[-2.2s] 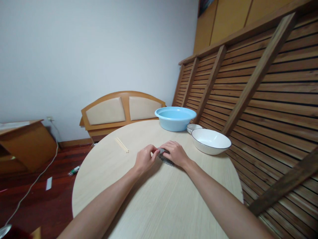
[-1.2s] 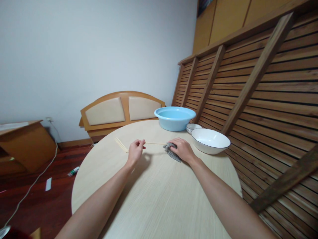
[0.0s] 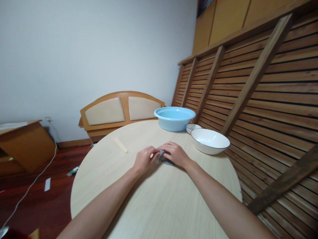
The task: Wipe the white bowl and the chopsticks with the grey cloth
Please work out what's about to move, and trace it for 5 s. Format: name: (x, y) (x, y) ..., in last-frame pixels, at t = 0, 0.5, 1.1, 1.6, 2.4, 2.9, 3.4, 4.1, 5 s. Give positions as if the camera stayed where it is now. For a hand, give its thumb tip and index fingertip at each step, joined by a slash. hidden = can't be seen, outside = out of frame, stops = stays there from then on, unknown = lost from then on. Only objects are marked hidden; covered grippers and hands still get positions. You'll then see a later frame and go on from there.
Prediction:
grey cloth: (165, 158) (165, 158) (168, 154) (172, 151) (166, 153) (163, 157) (163, 156) (170, 152) (174, 153)
wooden chopstick: hidden hidden (160, 148) (158, 144) (156, 143) hidden hidden (157, 144) (143, 136)
left hand: (158, 153)/(159, 154) (158, 153)/(160, 154) (154, 149)/(156, 149) (149, 144)/(149, 145) (146, 142)/(145, 146) (157, 149)/(156, 153) (157, 149)/(156, 152) (148, 141)/(148, 145) (130, 136)/(130, 140)
right hand: (162, 153)/(158, 150) (164, 153)/(160, 151) (168, 148)/(165, 147) (172, 146)/(169, 144) (166, 147)/(162, 143) (161, 151)/(157, 148) (162, 150)/(159, 148) (169, 146)/(166, 144) (173, 146)/(170, 143)

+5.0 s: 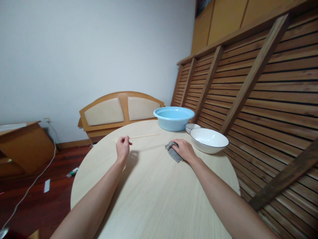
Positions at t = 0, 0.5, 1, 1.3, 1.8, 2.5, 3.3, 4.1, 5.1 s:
grey cloth: (173, 153) (166, 161) (161, 169) stops
wooden chopstick: (142, 136) (144, 136) (156, 144) (163, 145) (167, 144) (173, 140) (181, 139) (188, 139) (189, 140)
left hand: (129, 136)/(130, 140) (137, 137)/(137, 139) (152, 149)/(151, 150) (159, 156)/(158, 156) (159, 156)/(159, 155) (158, 155)/(158, 156) (154, 153)/(154, 154) (154, 153)/(155, 154) (142, 148)/(141, 147)
right hand: (172, 145)/(170, 142) (162, 161)/(159, 150) (159, 155)/(154, 147) (161, 155)/(155, 150) (167, 151)/(164, 146) (174, 150)/(173, 145) (174, 149)/(179, 147) (175, 148)/(186, 144) (174, 145)/(183, 140)

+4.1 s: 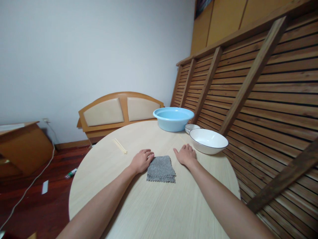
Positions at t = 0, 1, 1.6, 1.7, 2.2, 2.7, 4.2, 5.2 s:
grey cloth: (161, 169) (161, 169) (161, 169) (161, 169) (161, 169) (161, 170) (163, 160) (163, 159)
wooden chopstick: (121, 145) (121, 145) (121, 145) (119, 143) (126, 142) (139, 144) (167, 153) (168, 152)
left hand: (153, 154)/(154, 155) (141, 149)/(140, 147) (132, 151)/(128, 153) (132, 151)/(128, 153) (131, 151)/(129, 153) (134, 151)/(133, 152) (153, 153)/(156, 154) (155, 153)/(154, 153)
right hand: (175, 148)/(186, 145) (173, 146)/(182, 140) (157, 162)/(155, 157) (157, 162)/(155, 157) (158, 162)/(156, 158) (160, 159)/(160, 158) (160, 154)/(158, 152) (161, 154)/(158, 153)

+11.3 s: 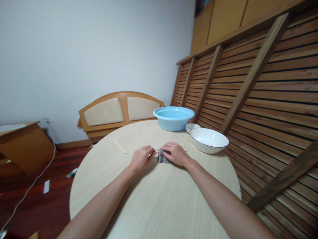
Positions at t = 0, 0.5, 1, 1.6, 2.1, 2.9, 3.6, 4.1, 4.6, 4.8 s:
grey cloth: (163, 157) (164, 155) (162, 157) (167, 153) (168, 152) (165, 152) (160, 155) (161, 155) (165, 152) (167, 151)
wooden chopstick: (158, 151) (158, 151) (168, 151) (158, 148) (158, 147) (158, 148) (168, 148) (167, 147) (158, 146) (158, 145)
left hand: (156, 152)/(154, 155) (154, 152)/(153, 153) (154, 153)/(154, 154) (149, 149)/(148, 149) (149, 148)/(148, 149) (152, 149)/(150, 151) (155, 151)/(155, 154) (154, 151)/(155, 152) (149, 147)/(150, 148) (147, 146)/(147, 146)
right hand: (162, 153)/(160, 151) (164, 151)/(161, 150) (162, 153)/(159, 152) (167, 149)/(165, 148) (169, 148)/(166, 147) (167, 149)/(164, 147) (162, 153)/(159, 151) (162, 151)/(159, 150) (166, 148)/(163, 146) (168, 147)/(165, 145)

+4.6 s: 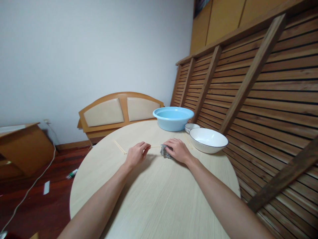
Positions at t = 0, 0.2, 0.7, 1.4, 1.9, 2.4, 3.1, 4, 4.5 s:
left hand: (149, 147)/(150, 148) (146, 146)/(147, 146) (148, 147)/(147, 150) (153, 150)/(152, 152) (145, 145)/(146, 150) (144, 144)/(142, 151) (155, 151)/(153, 155) (147, 147)/(145, 149) (141, 145)/(140, 149)

